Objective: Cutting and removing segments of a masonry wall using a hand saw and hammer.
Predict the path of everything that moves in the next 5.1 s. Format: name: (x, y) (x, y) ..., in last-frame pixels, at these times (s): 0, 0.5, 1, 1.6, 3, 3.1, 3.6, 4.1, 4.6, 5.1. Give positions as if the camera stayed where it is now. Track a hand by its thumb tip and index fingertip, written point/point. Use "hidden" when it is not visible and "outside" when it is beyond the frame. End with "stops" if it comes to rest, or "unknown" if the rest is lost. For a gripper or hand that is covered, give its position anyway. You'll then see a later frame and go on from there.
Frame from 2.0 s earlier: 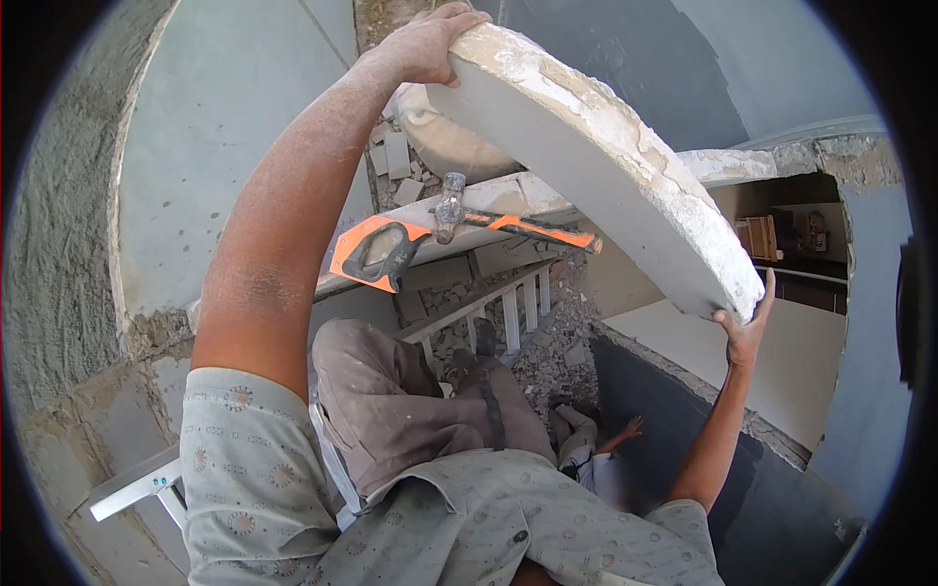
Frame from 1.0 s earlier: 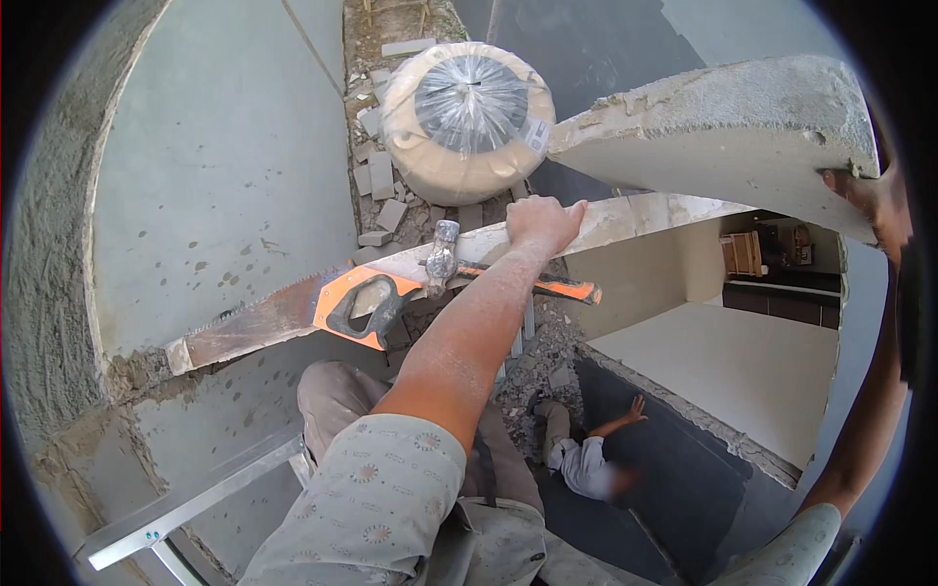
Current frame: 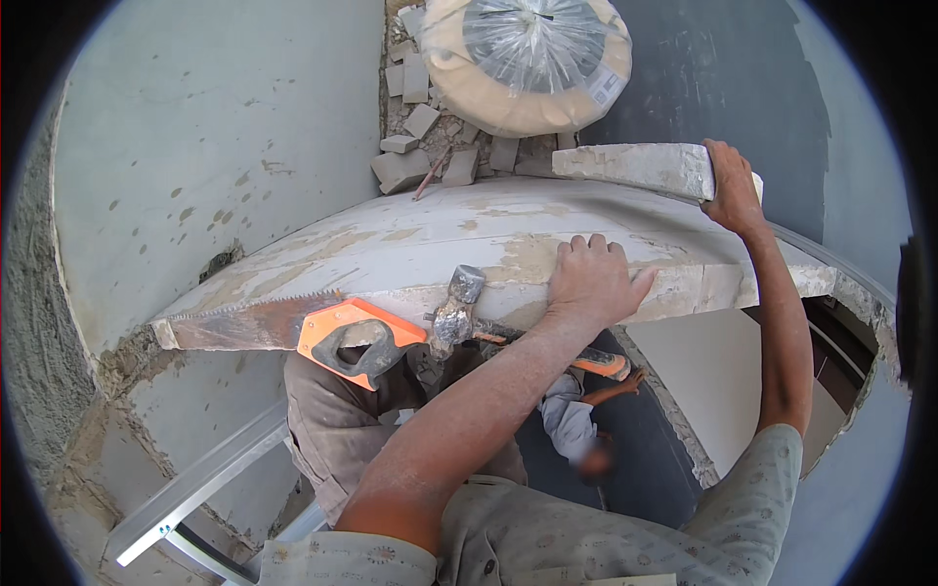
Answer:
white masonry slab: (651, 170) (666, 160) (606, 173) (606, 173) hidden hidden hidden hidden hidden hidden
hammer with orange and black handle: (506, 334) (506, 334) (506, 334) (494, 330) (773, 278) (771, 280) (773, 319) stops
hand saw with orange handle: (296, 328) (296, 328) (296, 328) (296, 328) (296, 328) (296, 328) (275, 323) (438, 479) (556, 493) (568, 486)
right hand: (712, 197)/(705, 144) (713, 181)/(701, 135) (754, 156)/(783, 128) (561, 378)/(584, 339) (759, 250)/(755, 257) (762, 249)/(761, 261) (402, 349)/(371, 331) (518, 485)/(529, 468) (560, 506)/(579, 494) (563, 502)/(589, 485)

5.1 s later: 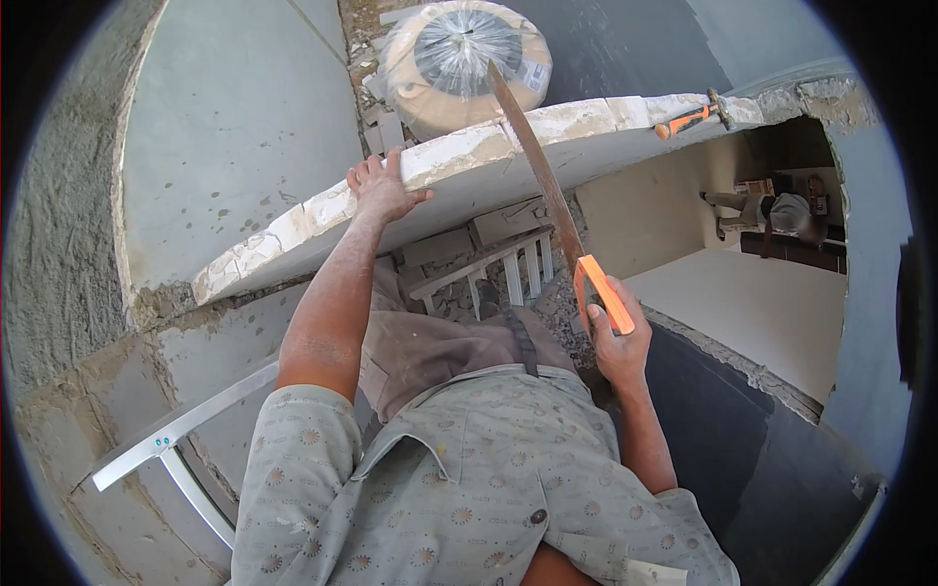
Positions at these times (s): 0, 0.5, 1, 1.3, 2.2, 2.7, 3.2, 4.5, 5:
hand saw with orange handle: (558, 212) (549, 199) (526, 150) (544, 194) (553, 226) (538, 192) (522, 166) (551, 227) (534, 205)
right hand: (590, 303)/(606, 275) (578, 287)/(592, 259) (559, 244)/(569, 214) (573, 268)/(578, 240) (578, 291)/(581, 262) (568, 261)/(573, 227) (560, 244)/(561, 215) (578, 285)/(575, 249) (565, 266)/(561, 232)

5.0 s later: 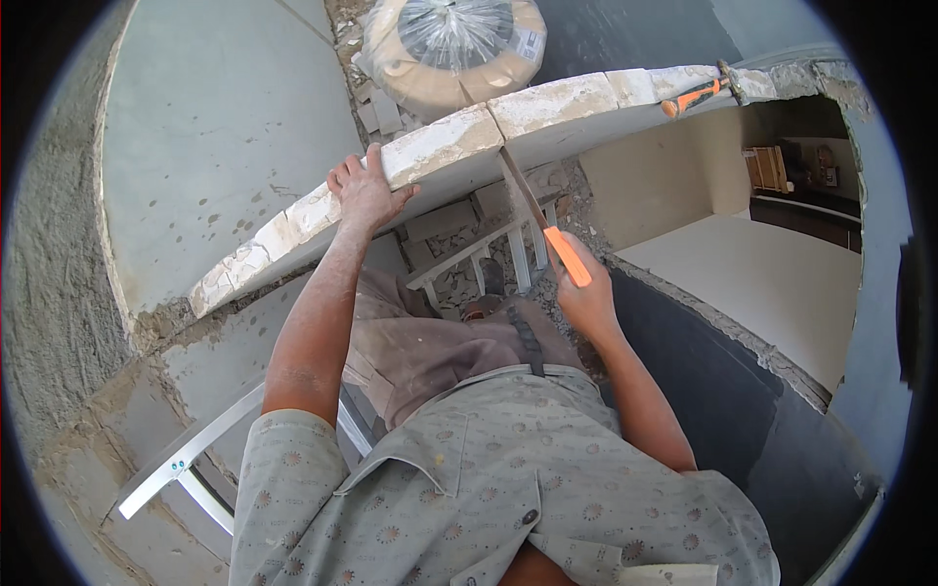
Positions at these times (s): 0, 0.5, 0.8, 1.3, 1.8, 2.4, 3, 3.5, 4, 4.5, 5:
hand saw with orange handle: (529, 198) (513, 172) (540, 223) (539, 225) (537, 229) (528, 229) (710, 278) (235, 328) (222, 364) (209, 371) (202, 364)
left hand: (413, 189)/(374, 147) (415, 189)/(373, 147) (415, 191)/(376, 148) (418, 190)/(373, 145) (416, 189)/(372, 147) (410, 189)/(370, 147) (411, 186)/(371, 142) (307, 365)/(296, 341) (362, 388)/(330, 399) (362, 384)/(332, 393) (364, 382)/(335, 391)
right hand: (565, 261)/(560, 224) (551, 235)/(545, 199) (570, 290)/(567, 253) (563, 285)/(559, 250) (563, 284)/(560, 251) (552, 295)/(556, 270) (745, 443)/(756, 379) (265, 338)/(276, 331) (232, 371)/(248, 365) (214, 372)/(228, 369) (209, 379)/(216, 367)

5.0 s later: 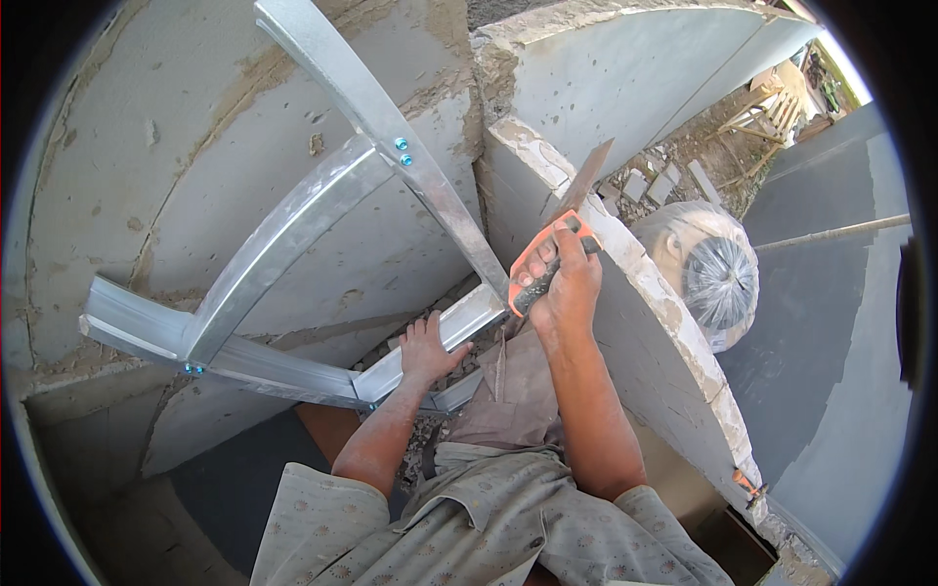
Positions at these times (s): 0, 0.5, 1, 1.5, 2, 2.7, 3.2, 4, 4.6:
hand saw with orange handle: (569, 209) (559, 196) (641, 228) (706, 312) (703, 280) (706, 281) (742, 253) (564, 212) (555, 202)
left hand: (468, 348)/(435, 312) (466, 349)/(433, 313) (465, 350)/(434, 313) (460, 346)/(426, 310) (460, 343)/(426, 310) (469, 344)/(433, 311) (477, 337)/(439, 305) (520, 263)/(502, 222) (496, 241)/(473, 226)
right hand: (551, 220)/(561, 227) (526, 197)/(545, 203) (650, 305)/(667, 268) (699, 341)/(713, 332) (673, 355)/(700, 324) (673, 355)/(702, 322) (729, 356)/(745, 321) (603, 272)/(614, 240) (677, 317)/(689, 313)

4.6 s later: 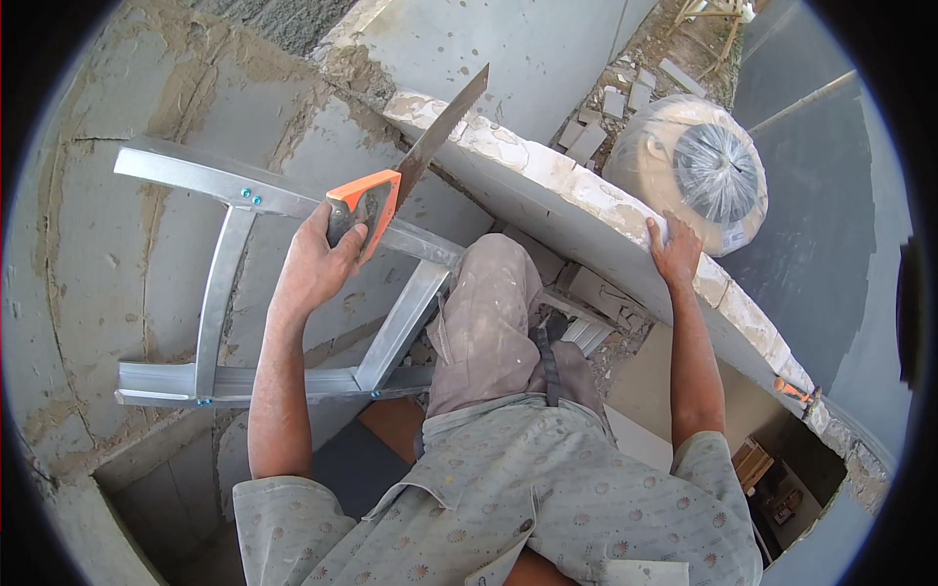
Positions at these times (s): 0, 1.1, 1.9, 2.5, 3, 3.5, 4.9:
hand saw with orange handle: (415, 161) (435, 147) (442, 131) (427, 134) (432, 128) (455, 124) (466, 126)
left hand: (363, 223)/(352, 216) (380, 196)/(361, 201) (393, 159)/(363, 169) (380, 155)/(352, 167) (382, 139)/(356, 151) (414, 128)/(386, 135) (447, 114)/(416, 131)

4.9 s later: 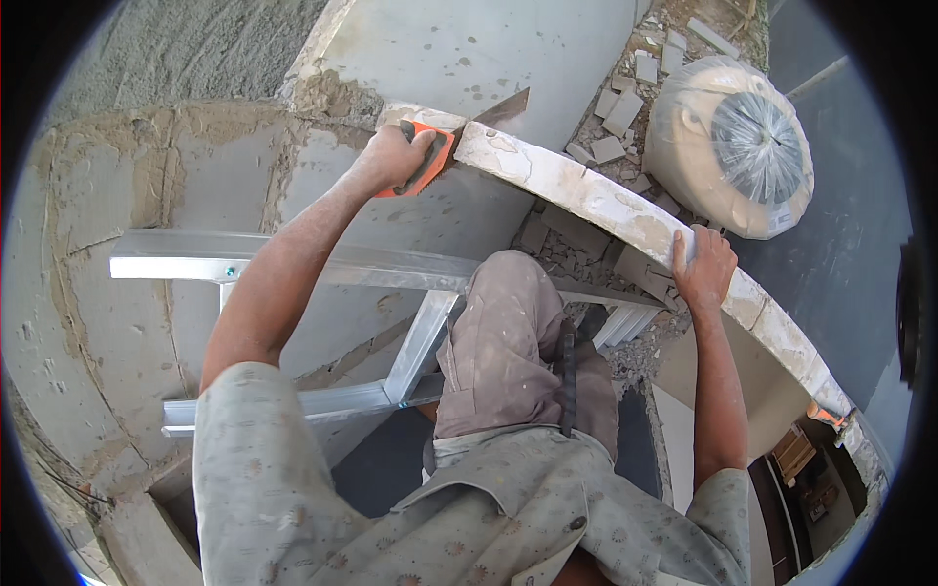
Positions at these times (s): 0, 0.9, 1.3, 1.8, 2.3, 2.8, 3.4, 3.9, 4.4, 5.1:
hand saw with orange handle: (454, 141) (449, 159) (440, 170) (463, 171) (463, 184) (465, 180) (463, 183) (468, 180) (450, 179) (223, 4)
left hand: (429, 133)/(401, 155) (437, 147)/(403, 170) (410, 162)/(388, 182) (450, 158)/(417, 165) (436, 194)/(419, 211) (439, 176)/(434, 190) (434, 180)/(425, 195) (439, 177)/(434, 190) (417, 167)/(405, 183) (140, 71)/(150, 101)

